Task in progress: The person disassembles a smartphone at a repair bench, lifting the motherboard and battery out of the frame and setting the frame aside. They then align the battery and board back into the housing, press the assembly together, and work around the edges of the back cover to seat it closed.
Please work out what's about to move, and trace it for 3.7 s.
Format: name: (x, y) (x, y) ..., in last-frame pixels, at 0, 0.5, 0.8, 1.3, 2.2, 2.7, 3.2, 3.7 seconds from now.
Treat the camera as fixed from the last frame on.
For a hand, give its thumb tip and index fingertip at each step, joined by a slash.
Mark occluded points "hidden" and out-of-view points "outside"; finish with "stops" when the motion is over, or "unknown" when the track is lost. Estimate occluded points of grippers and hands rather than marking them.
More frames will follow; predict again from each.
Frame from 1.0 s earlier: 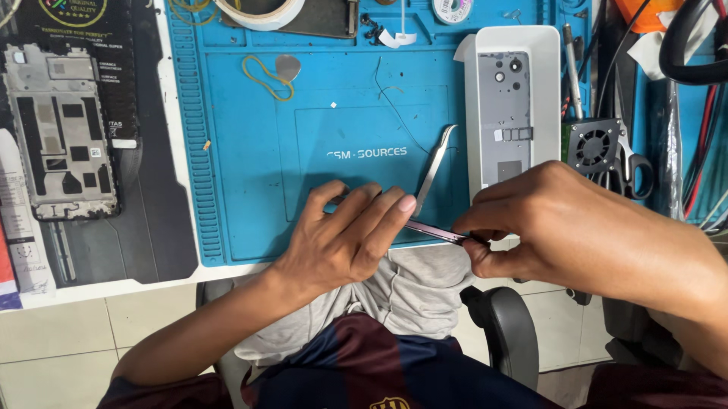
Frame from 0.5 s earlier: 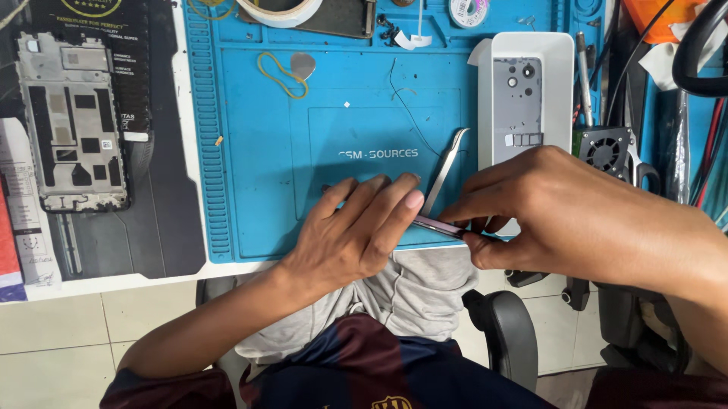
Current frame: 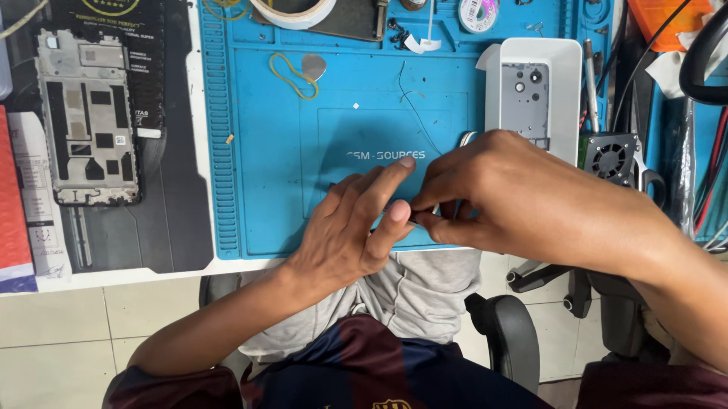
partly disassembled smartphone with purple frame: (414, 215) (410, 210) (404, 204) (335, 181) (333, 194) (354, 189) (339, 174) (343, 180)
left hand: (405, 211)/(403, 206) (410, 214)/(379, 196) (418, 216)/(381, 149) (309, 234)/(372, 115) (419, 241)/(311, 162) (435, 239)/(325, 161) (401, 207)/(311, 145) (381, 202)/(308, 151)
right hand: (429, 232)/(432, 213) (413, 222)/(418, 188) (436, 252)/(492, 181) (445, 294)/(451, 266) (432, 263)/(436, 250) (442, 261)/(443, 240) (437, 277)/(436, 237) (439, 282)/(451, 247)

